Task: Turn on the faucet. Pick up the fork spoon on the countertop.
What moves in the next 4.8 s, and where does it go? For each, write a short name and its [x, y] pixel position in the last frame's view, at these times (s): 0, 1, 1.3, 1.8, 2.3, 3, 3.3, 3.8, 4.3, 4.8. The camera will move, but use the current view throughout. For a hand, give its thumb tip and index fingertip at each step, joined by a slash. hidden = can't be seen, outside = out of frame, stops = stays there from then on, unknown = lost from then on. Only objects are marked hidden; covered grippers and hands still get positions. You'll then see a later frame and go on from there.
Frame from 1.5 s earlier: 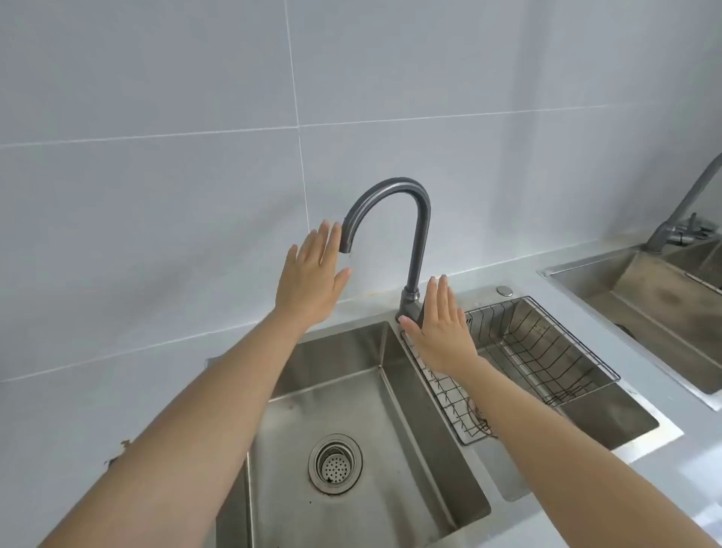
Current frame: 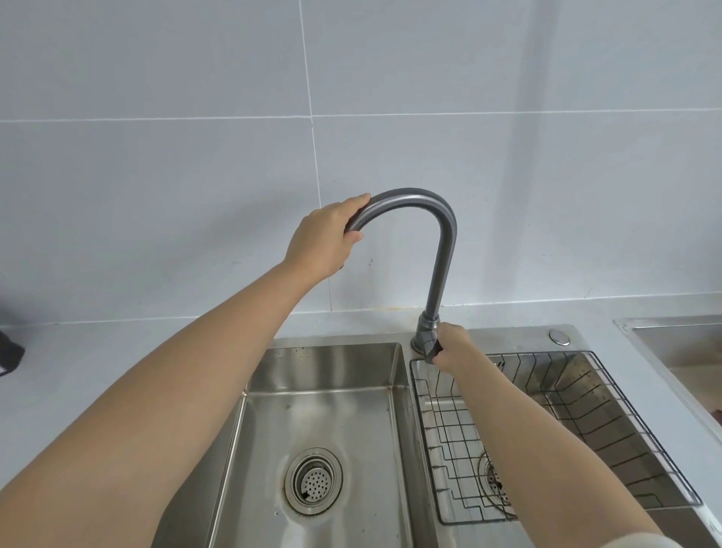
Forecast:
long twisted metal fork spoon: hidden hidden hidden hidden hidden [82, 524] [82, 524] [84, 513] [86, 488] [172, 436]
left hand: [357, 228]/[365, 189] [356, 228]/[364, 188] [356, 227]/[365, 185] [348, 242]/[344, 194] [215, 303]/[190, 250] [17, 470]/outside [48, 518]/[36, 505] [87, 513]/[81, 512] [88, 521]/[78, 516] [159, 448]/[167, 452]
right hand: [438, 327]/[429, 334] [439, 334]/[433, 338] [438, 332]/[431, 340] [423, 310]/[457, 294] [298, 308]/[341, 250] [89, 426]/[125, 360] [101, 464]/[128, 426] [121, 471]/[102, 481] [117, 461]/[107, 461] [197, 412]/[190, 419]

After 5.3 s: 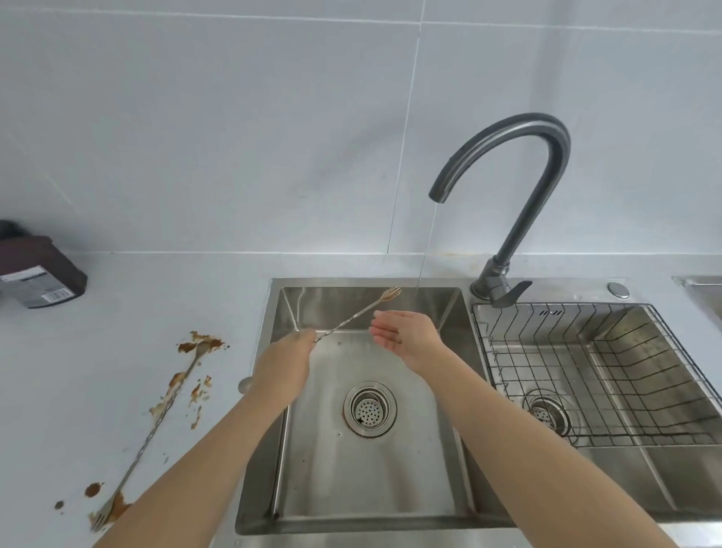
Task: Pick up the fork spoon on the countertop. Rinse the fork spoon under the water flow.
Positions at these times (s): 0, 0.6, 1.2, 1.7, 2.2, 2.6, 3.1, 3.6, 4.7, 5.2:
long twisted metal fork spoon: [325, 334] [351, 279] [348, 267] [356, 258] [357, 266] [370, 261] [373, 261] [372, 260] [354, 257] [386, 245]
left hand: [297, 348]/[313, 351] [320, 291]/[332, 280] [293, 301]/[322, 285] [306, 290]/[335, 273] [305, 304]/[332, 285] [318, 299]/[341, 284] [331, 295]/[346, 280] [326, 297]/[344, 281] [306, 291]/[327, 276] [344, 275]/[366, 263]
right hand: [372, 317]/[375, 318] [428, 264]/[418, 267] [414, 264]/[414, 267] [429, 252]/[414, 259] [424, 251]/[401, 261] [400, 260]/[413, 257] [418, 258]/[414, 254] [431, 248]/[412, 254] [409, 259]/[420, 271] [409, 255]/[420, 264]

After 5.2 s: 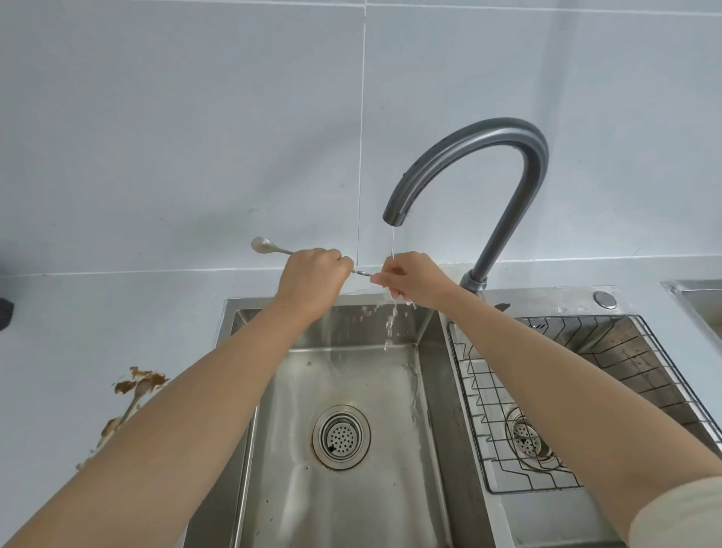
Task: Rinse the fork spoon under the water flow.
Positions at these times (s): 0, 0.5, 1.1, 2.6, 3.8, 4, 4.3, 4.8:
long twisted metal fork spoon: [344, 269] [350, 251] [375, 236] [386, 295] [363, 338] [366, 341] [365, 344] [358, 350]
left hand: [298, 303]/[321, 291] [339, 271]/[346, 270] [407, 305]/[408, 305] [381, 344]/[391, 350] [349, 403]/[361, 407] [351, 404]/[362, 408] [350, 409]/[361, 413] [340, 416]/[348, 421]
right hand: [374, 276]/[386, 287] [372, 263]/[380, 280] [375, 256]/[376, 254] [380, 251]/[382, 271] [369, 268]/[364, 277] [375, 272]/[376, 270] [382, 259]/[374, 270] [381, 255]/[371, 270]

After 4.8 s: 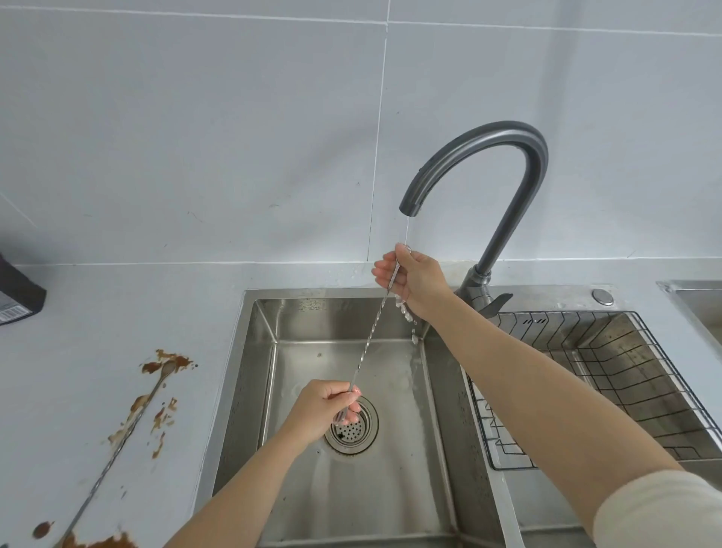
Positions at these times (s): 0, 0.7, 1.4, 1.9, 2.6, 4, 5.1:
long twisted metal fork spoon: [372, 332] [364, 331] [358, 332] [367, 315] [384, 282] [431, 214] [429, 203]
left hand: [355, 394]/[362, 398] [337, 387]/[349, 394] [328, 381]/[325, 401] [337, 358]/[337, 382] [354, 330]/[350, 349] [395, 268]/[401, 278] [395, 292]/[405, 292]
right hand: [395, 246]/[386, 258] [389, 254]/[391, 251] [402, 235]/[385, 256] [399, 233]/[386, 255] [390, 245]/[390, 246] [408, 235]/[398, 239] [408, 227]/[404, 226]

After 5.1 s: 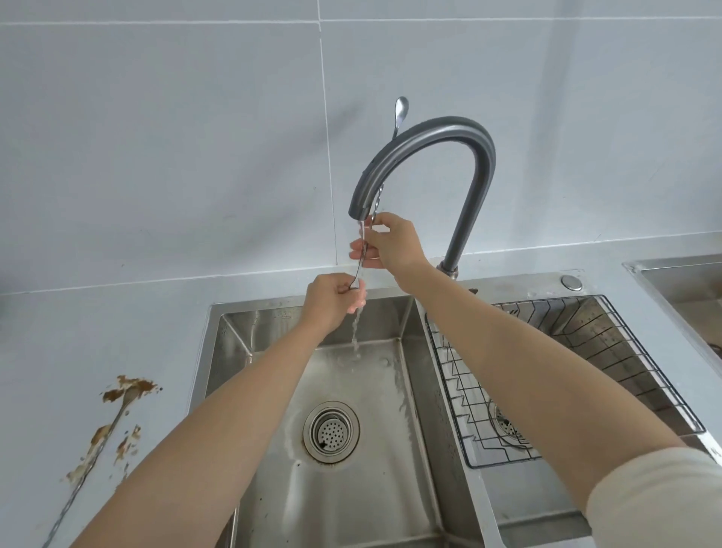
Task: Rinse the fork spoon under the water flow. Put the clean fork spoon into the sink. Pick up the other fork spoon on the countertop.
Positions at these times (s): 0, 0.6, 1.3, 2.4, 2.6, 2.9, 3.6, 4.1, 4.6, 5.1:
long twisted metal fork spoon: [376, 206] [353, 334] [379, 380] [405, 452] stops
long twisted metal fork spoon: [85, 475] [85, 475] [85, 475] [85, 475] [85, 475] [85, 475] [59, 498] [56, 499] [65, 486] [207, 436]
left hand: [359, 296]/[366, 296] [358, 409]/[357, 421] [382, 448]/[381, 459] [402, 496]/[404, 490] [396, 481]/[392, 481] [322, 447]/[321, 446] [46, 514]/[45, 516] [36, 521]/[51, 507] [47, 498]/[57, 481] [197, 448]/[214, 446]
right hand: [364, 230]/[359, 230] [349, 262]/[349, 271] [379, 353]/[376, 343] [400, 419]/[403, 417] [394, 404]/[399, 403] [335, 391]/[344, 390] [98, 438]/[109, 427] [109, 439]/[90, 444] [117, 421]/[113, 424] [244, 380]/[237, 385]

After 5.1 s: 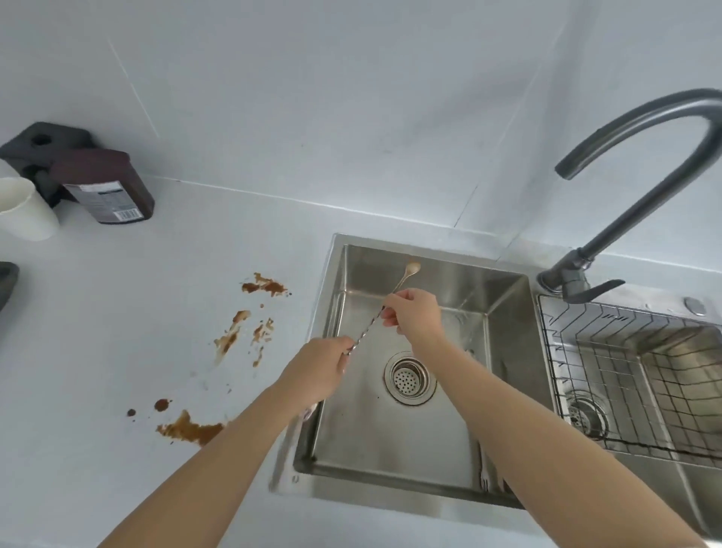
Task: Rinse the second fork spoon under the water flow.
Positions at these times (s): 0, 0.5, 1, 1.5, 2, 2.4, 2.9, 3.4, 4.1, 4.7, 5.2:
long twisted metal fork spoon: [360, 340] [421, 308] [435, 258] [431, 249] [439, 251] [439, 252] [449, 241] [456, 238] [443, 237] [450, 237] [459, 238]
left hand: [344, 348]/[351, 352] [387, 315]/[399, 317] [396, 256]/[411, 260] [390, 251]/[404, 260] [395, 256]/[417, 262] [395, 256]/[411, 265] [412, 243]/[424, 242] [412, 243]/[427, 248] [394, 241]/[407, 250] [391, 266]/[426, 254] [399, 262]/[416, 259]
right hand: [389, 304]/[389, 305] [485, 288]/[484, 285] [512, 238]/[512, 242] [498, 241]/[504, 239] [511, 231]/[509, 228] [513, 236]/[502, 244] [512, 227]/[497, 236] [508, 224]/[506, 231] [518, 219]/[515, 225] [523, 225]/[524, 227] [505, 229]/[519, 230]

